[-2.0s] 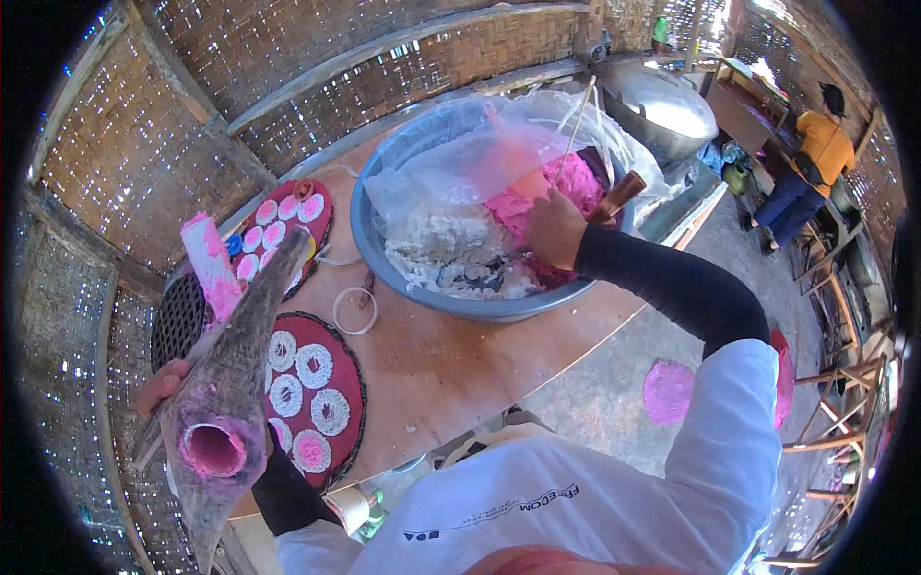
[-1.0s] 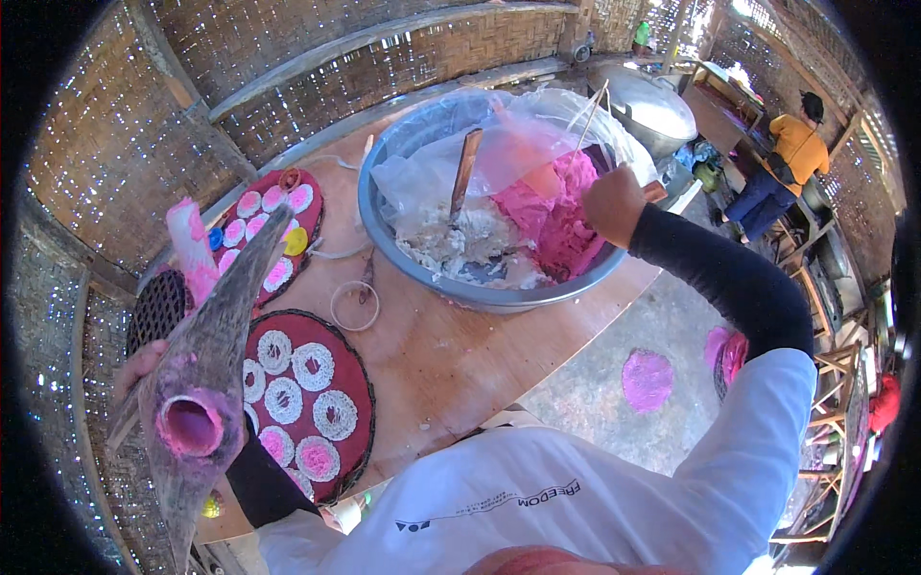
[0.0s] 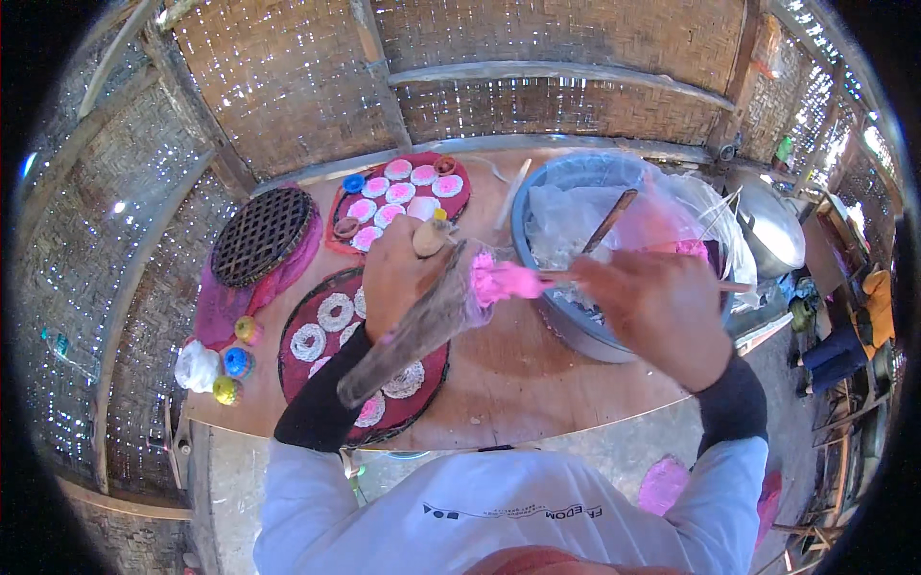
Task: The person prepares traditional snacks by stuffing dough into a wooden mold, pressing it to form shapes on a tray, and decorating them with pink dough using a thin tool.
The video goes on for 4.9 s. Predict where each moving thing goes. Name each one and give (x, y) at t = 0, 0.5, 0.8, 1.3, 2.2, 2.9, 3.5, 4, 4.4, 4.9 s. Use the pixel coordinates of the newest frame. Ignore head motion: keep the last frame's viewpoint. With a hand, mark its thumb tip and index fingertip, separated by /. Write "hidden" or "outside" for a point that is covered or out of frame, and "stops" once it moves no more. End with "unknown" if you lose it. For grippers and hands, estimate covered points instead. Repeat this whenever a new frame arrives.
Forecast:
wooden press mold with dough socket: (449, 299) (375, 259) (369, 258) (375, 249) (453, 282) (448, 244) (325, 243) (303, 305) (265, 255) (294, 350)
wooden press plunger with handle: (429, 237) (324, 230) (319, 227) (321, 225) (427, 224) (392, 212) (429, 261) (445, 341) (390, 342) (358, 316)
wooden spatula coated in pink dough: (590, 277) (469, 241) (423, 266) (457, 274) (516, 291) (541, 307) (739, 304) (729, 282) stops
left hand: (456, 249)/(430, 237) (410, 238)/(389, 223) (393, 239)/(365, 220) (381, 222)/(363, 210) (441, 240)/(428, 227) (469, 242)/(439, 200) (389, 252)/(363, 213) (354, 334)/(342, 301) (285, 273)/(285, 244) (329, 371)/(314, 336)
right hand: (602, 299)/(589, 270) (540, 323)/(524, 267) (484, 340)/(461, 287) (521, 331)/(503, 287) (570, 323)/(539, 282) (591, 344)/(583, 304) (745, 301)/(751, 303) (645, 299)/(636, 287) (431, 295)/(344, 326) (346, 323)/(362, 274)

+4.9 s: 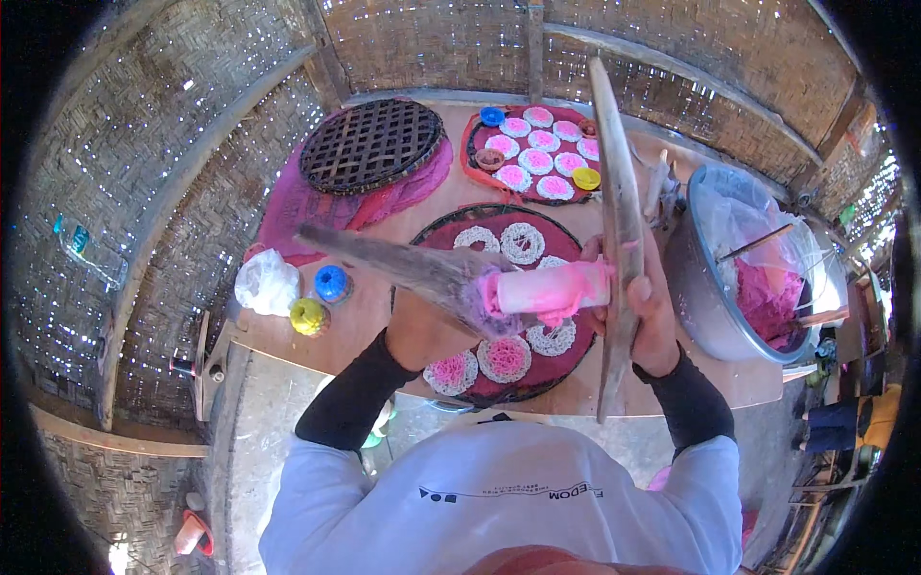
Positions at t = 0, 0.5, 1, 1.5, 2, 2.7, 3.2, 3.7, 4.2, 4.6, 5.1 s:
wooden press mold with dough socket: (468, 287) (510, 328) (438, 237) (445, 259) (438, 255) (480, 229) (479, 221) (517, 271) (509, 250) (529, 231) (508, 218)
wooden press plunger with handle: (622, 266) (546, 279) (489, 199) (463, 227) (452, 228) (495, 203) (501, 193) (537, 245) (534, 226) (546, 210) (531, 203)
left hand: (514, 320)/(503, 275) (532, 341)/(525, 309) (272, 172)/(338, 110) (332, 187)/(344, 194) (319, 189)/(333, 196) (385, 153)/(389, 166) (379, 136)/(391, 149) (424, 174)/(432, 189) (407, 150)/(425, 169) (444, 141)/(451, 159) (429, 140)/(439, 158)
right hand: (645, 274)/(605, 220) (551, 318)/(548, 236) (525, 205)/(502, 245) (495, 225)/(496, 267) (489, 228)/(495, 262) (528, 199)/(517, 228) (540, 196)/(526, 216) (571, 246)/(568, 290) (574, 235)/(565, 265) (581, 211)/(587, 254) (564, 211)/(579, 245)

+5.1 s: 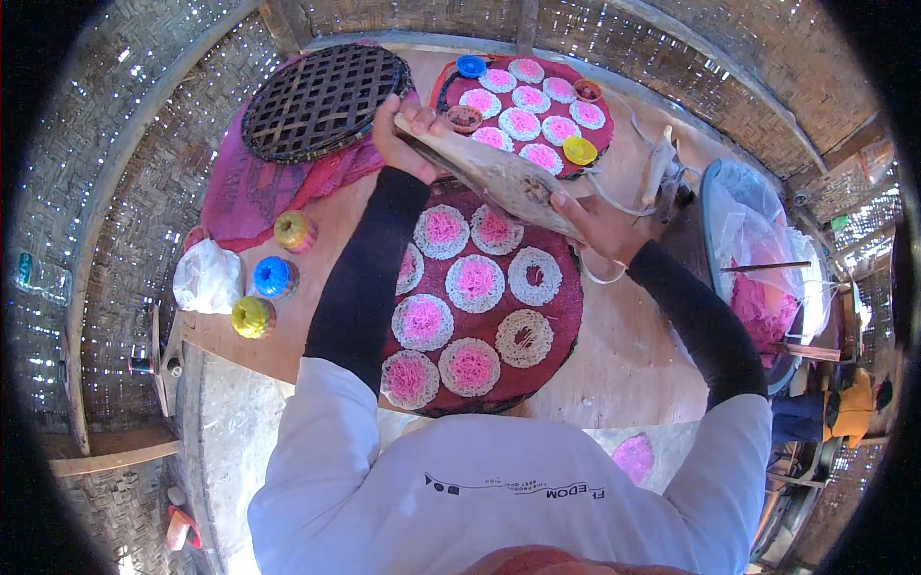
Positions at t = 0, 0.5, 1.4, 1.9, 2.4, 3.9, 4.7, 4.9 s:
wooden press mold with dough socket: (486, 197) (558, 269) (557, 340) (534, 354) (563, 348) (664, 402) stops
wooden press plunger with handle: (515, 181) (585, 247) (586, 309) (571, 330) (592, 323) (657, 381) stops
round red-lined tray of snacks: (468, 290) (468, 290) (468, 290) (468, 290) (468, 290) (468, 290) (467, 302) (470, 321)
left hand: (393, 98)/(405, 121) (477, 124)/(487, 131) (471, 148)/(483, 177) (472, 188)/(473, 216) (485, 187)/(520, 203) (355, 342)/(336, 313) (344, 331)/(353, 304) (319, 346)/(333, 309)
right hand: (556, 198)/(567, 233) (617, 258)/(597, 288) (621, 313)/(603, 358) (609, 333)/(606, 378) (618, 334)/(593, 357) (637, 389)/(666, 377) (586, 338)/(585, 322) (607, 356)/(607, 339)

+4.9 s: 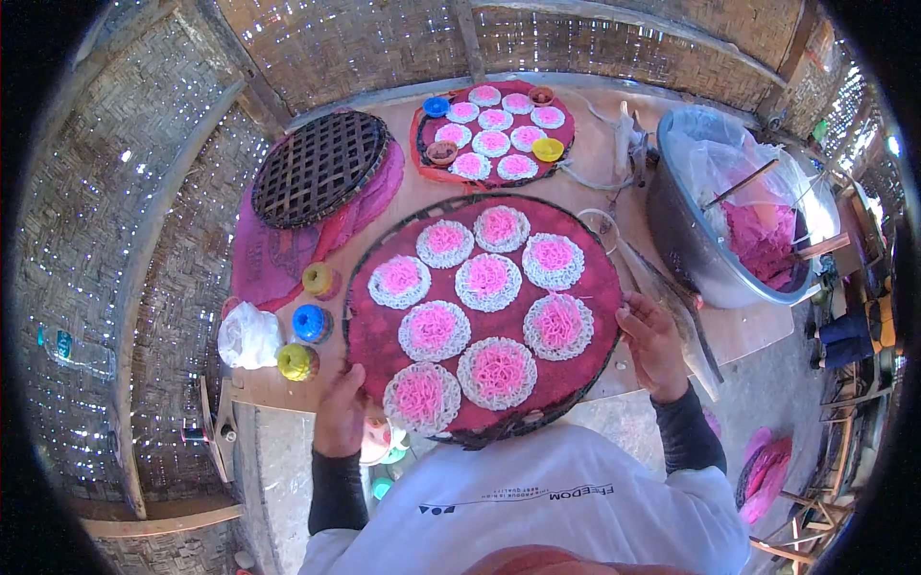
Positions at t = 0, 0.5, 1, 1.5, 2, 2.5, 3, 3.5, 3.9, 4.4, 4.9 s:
round red-lined tray of snacks: (484, 309) (497, 95) (495, 122) stops
small dark yellow cup: (319, 279) (319, 279) (319, 279) (319, 279) (319, 279) (321, 280) (410, 239) (431, 131) stops
small pink cup: hidden hidden hidden hidden hidden hidden (410, 235) (431, 127) (433, 132) (453, 82) (454, 84)
small red cup: hidden hidden hidden hidden hidden hidden (424, 237) (437, 129) (439, 133) (458, 81) (549, 89)
small pink cup: hidden hidden hidden hidden hidden hidden (408, 228) (430, 118) (433, 120) (454, 74) (548, 82)
left hand: (358, 365)/(365, 334) (372, 111)/(380, 112) (421, 142)/(425, 139) (416, 135)/(401, 129) (273, 209)/(257, 177) (391, 350)/(375, 333) (439, 266)/(402, 232) (464, 279)/(433, 245) (463, 287)/(437, 254) (463, 294)/(440, 261) (461, 292)/(440, 262)
right hand: (621, 313)/(618, 299) (623, 123)/(615, 116) (578, 131)/(575, 127) (579, 120)/(580, 124) (455, 194)/(450, 180) (334, 297)/(313, 262) (422, 208)/(409, 220) (443, 118)/(444, 118) (445, 125)/(446, 126) (464, 75)/(470, 77) (562, 78)/(566, 80)

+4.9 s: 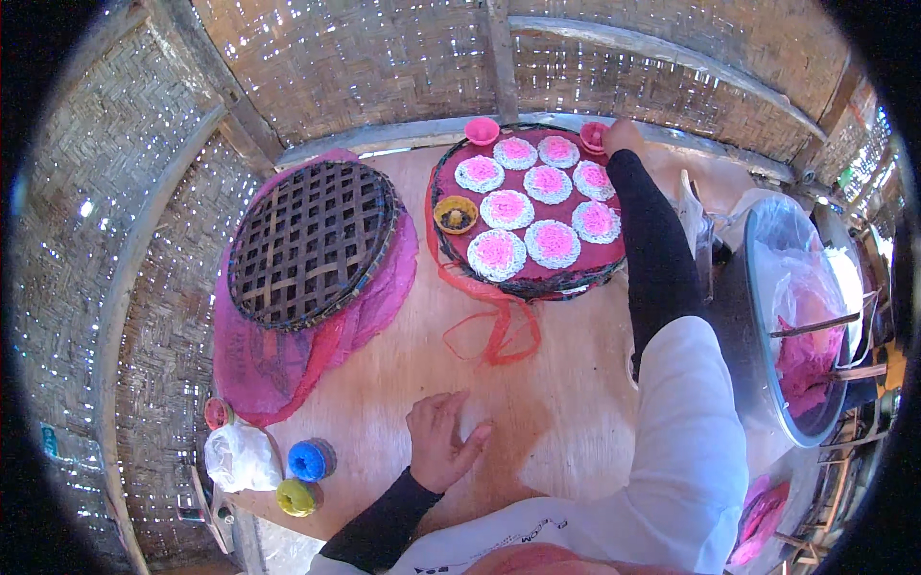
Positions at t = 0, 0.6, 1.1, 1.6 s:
small pink cup: (596, 135) (609, 232) (604, 268) (604, 268)
dark woven bamboo lattice tray: (315, 243) (315, 243) (305, 246) (275, 211)
left hand: (488, 432)/(464, 396) (488, 422)/(478, 399) (494, 413)/(488, 391) (439, 395)/(428, 377)
right hand: (610, 128)/(614, 130) (615, 218)/(617, 213) (383, 224)/(399, 223) (366, 170)/(369, 154)

